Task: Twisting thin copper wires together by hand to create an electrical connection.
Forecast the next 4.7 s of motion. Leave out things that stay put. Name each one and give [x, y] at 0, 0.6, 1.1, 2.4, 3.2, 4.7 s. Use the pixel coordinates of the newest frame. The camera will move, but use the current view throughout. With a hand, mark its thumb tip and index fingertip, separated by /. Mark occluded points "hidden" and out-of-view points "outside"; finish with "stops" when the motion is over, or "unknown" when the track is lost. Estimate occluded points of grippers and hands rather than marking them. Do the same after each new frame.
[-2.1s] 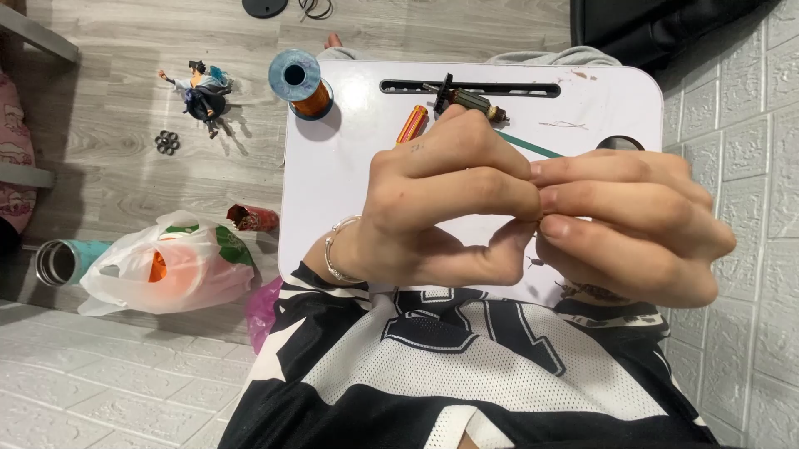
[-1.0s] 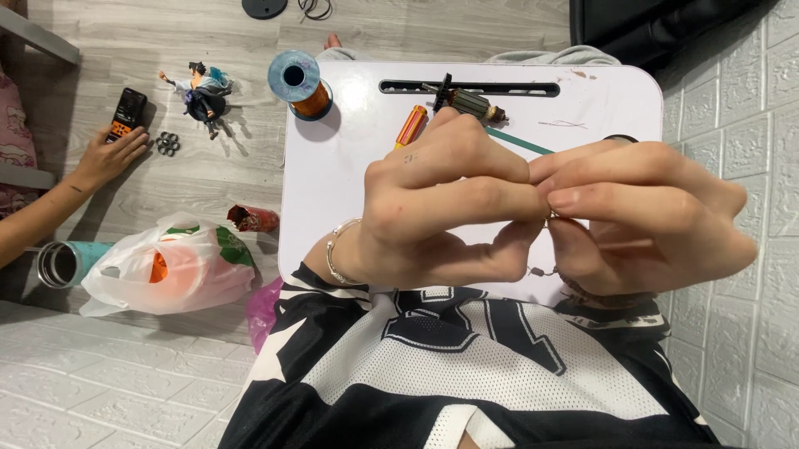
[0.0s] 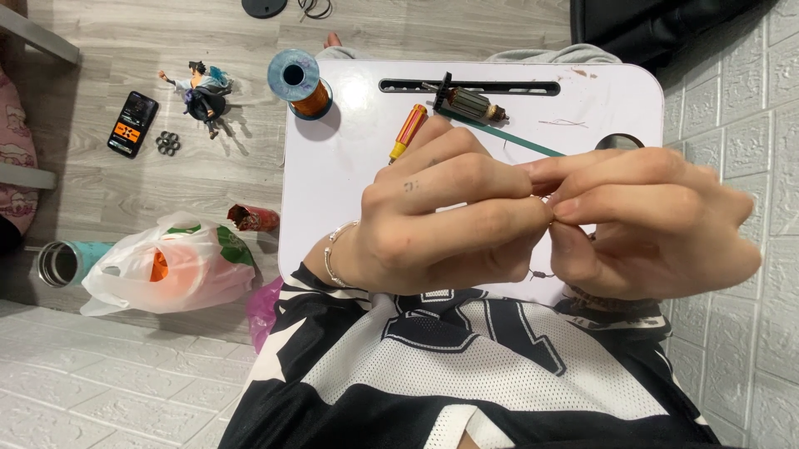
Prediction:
thin twisted copper wire: [551, 215] [549, 197] [554, 223] [542, 208] [553, 227] [553, 210]
left hand: [525, 194]/[542, 214] [527, 188]/[542, 213] [524, 194]/[540, 214] [532, 192]/[533, 197] [552, 200]/[550, 198] [555, 188]/[548, 182]
right hand: [559, 214]/[574, 204] [541, 226]/[573, 201] [544, 211]/[569, 207] [541, 196]/[563, 195] [569, 185]/[580, 180] [562, 180]/[584, 182]

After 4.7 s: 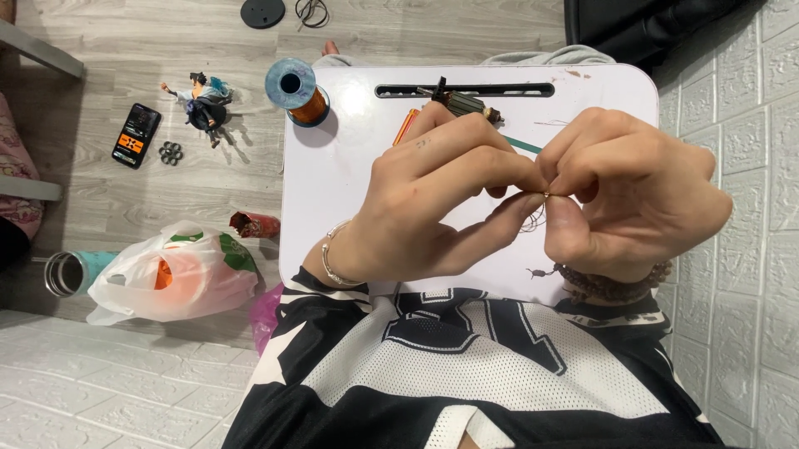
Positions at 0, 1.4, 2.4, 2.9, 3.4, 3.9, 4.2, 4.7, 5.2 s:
thin twisted copper wire: [539, 210] [511, 219] [511, 176] [521, 191] [529, 214] [532, 220] [534, 222] [532, 219] [528, 214]
left hand: [538, 188]/[531, 182] [513, 182]/[501, 180] [501, 168]/[494, 162] [511, 183]/[498, 182] [520, 192]/[511, 205] [524, 198]/[515, 208] [524, 200]/[519, 211] [523, 199]/[519, 207] [522, 197]/[517, 201]
right hand: [549, 180]/[570, 182] [519, 165]/[535, 172] [501, 180]/[508, 176] [529, 193]/[520, 169] [530, 198]/[542, 191] [525, 208]/[546, 203] [534, 213]/[553, 205] [528, 209]/[548, 201] [532, 206]/[543, 193]

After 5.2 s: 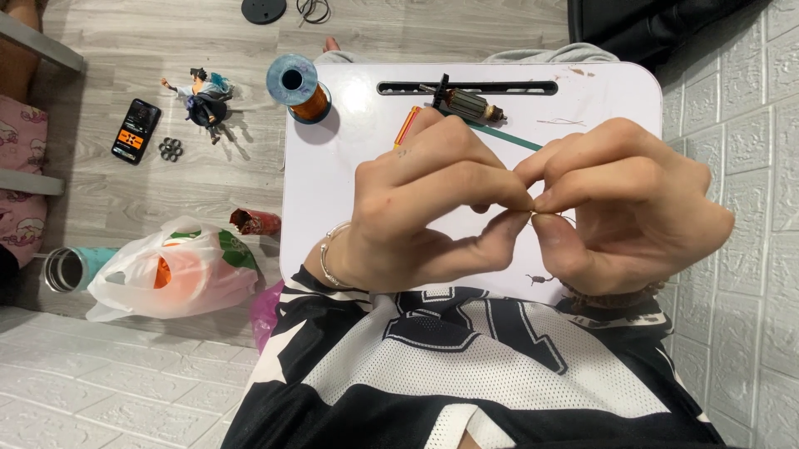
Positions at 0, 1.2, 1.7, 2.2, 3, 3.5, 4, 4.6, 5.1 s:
thin twisted copper wire: [533, 213] [540, 194] [540, 189] [532, 188] [539, 208] [539, 206] [540, 217] [538, 202] [541, 204]
left hand: [527, 196]/[522, 200] [527, 187]/[524, 186] [526, 193]/[530, 184] [524, 177]/[521, 175] [526, 186]/[530, 194] [526, 196]/[526, 193] [527, 212]/[524, 207] [517, 197]/[518, 205] [520, 191]/[533, 201]
right hand: [536, 205]/[548, 192] [534, 181]/[554, 178] [535, 175]/[556, 177] [538, 179]/[543, 157] [534, 234]/[560, 210] [537, 232]/[548, 211] [530, 226]/[547, 224] [528, 240]/[538, 215] [542, 212]/[559, 201]

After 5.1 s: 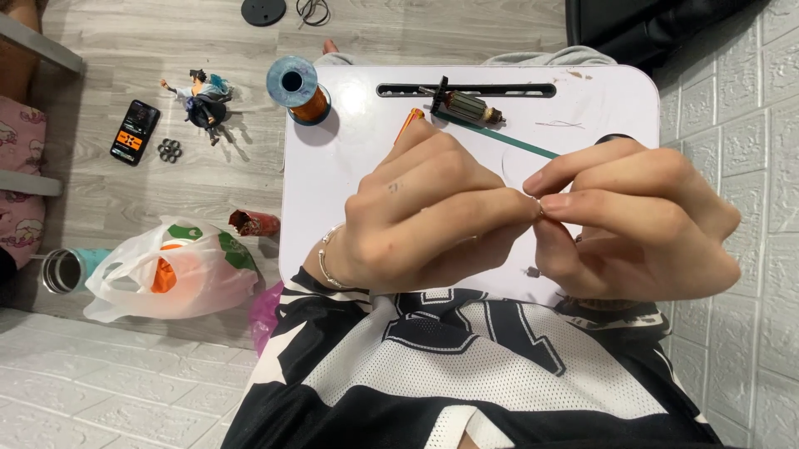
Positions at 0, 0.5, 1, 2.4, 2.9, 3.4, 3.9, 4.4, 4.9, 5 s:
thin twisted copper wire: [541, 203] [550, 193] [552, 200] [558, 158] [606, 146] [607, 160] [621, 163] [618, 172] [620, 174] [614, 177]
left hand: [520, 190]/[532, 200] [529, 198]/[539, 204] [546, 196]/[536, 190] [508, 148]/[501, 148] [494, 131]/[489, 136] [519, 156]/[512, 157] [521, 163]/[514, 161] [519, 174]/[516, 170] [528, 160]/[524, 160] [524, 164]/[521, 163]
right hand: [541, 211]/[558, 200] [537, 232]/[565, 202] [543, 215]/[565, 183] [692, 174]/[608, 144] [527, 144]/[544, 122] [545, 141]/[547, 148] [549, 146]/[557, 152] [549, 151]/[557, 159] [552, 146]/[564, 151] [552, 148]/[562, 152]

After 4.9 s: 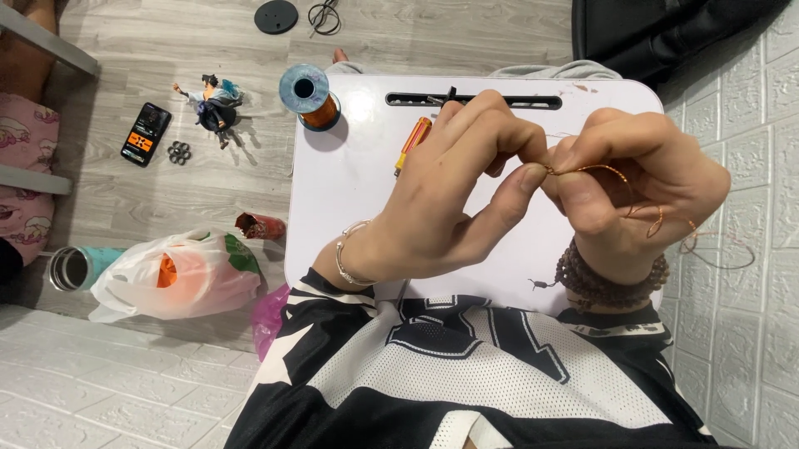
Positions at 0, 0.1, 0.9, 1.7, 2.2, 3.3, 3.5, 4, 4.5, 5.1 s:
thin twisted copper wire: [627, 183] [620, 187] [617, 175] [632, 171] [624, 179] [629, 131] [634, 142] [608, 198] [581, 227] [596, 229]
left hand: [538, 167]/[534, 167] [535, 171]/[531, 171] [533, 174]/[531, 172] [541, 160]/[535, 160] [545, 157]/[540, 151] [553, 170]/[546, 158] [557, 165]/[542, 160] [548, 176]/[528, 169] [544, 177]/[530, 169] [536, 176]/[525, 176]
right hand: [560, 156]/[572, 161] [559, 157]/[570, 162] [569, 155]/[566, 151] [565, 147]/[573, 150] [563, 150]/[572, 152] [574, 168]/[579, 151] [576, 167]/[580, 155] [552, 171]/[572, 178] [549, 178]/[564, 182] [558, 177]/[572, 186]

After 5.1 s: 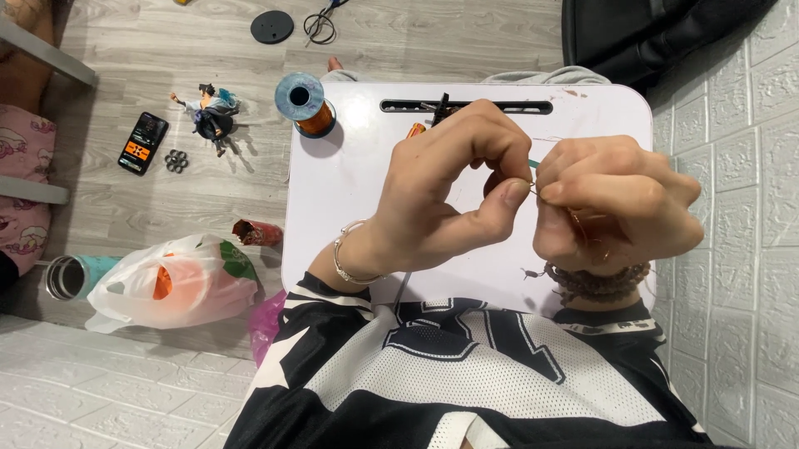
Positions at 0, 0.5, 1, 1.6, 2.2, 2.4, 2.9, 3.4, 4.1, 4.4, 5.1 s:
thin twisted copper wire: [582, 229] [621, 217] [633, 243] [627, 234] [612, 226] [607, 231] [537, 147] [445, 158] [415, 158] [422, 247] [410, 217]
left hand: [523, 178]/[512, 179] [519, 171]/[525, 162] [515, 162]/[502, 167] [529, 178]/[518, 178] [525, 195]/[526, 184] [531, 195]/[528, 186] [557, 191]/[555, 181] [556, 165]/[562, 155] [542, 170]/[550, 155] [543, 183]/[538, 164] [542, 199]/[550, 185]
right hand: [546, 180]/[559, 188] [560, 169]/[563, 170] [557, 179]/[565, 168] [557, 188]/[561, 176] [532, 190]/[537, 179] [520, 197]/[531, 179] [512, 181]/[543, 149] [568, 154]/[586, 151] [554, 156]/[571, 153] [554, 163]/[568, 161] [556, 192]/[547, 186]

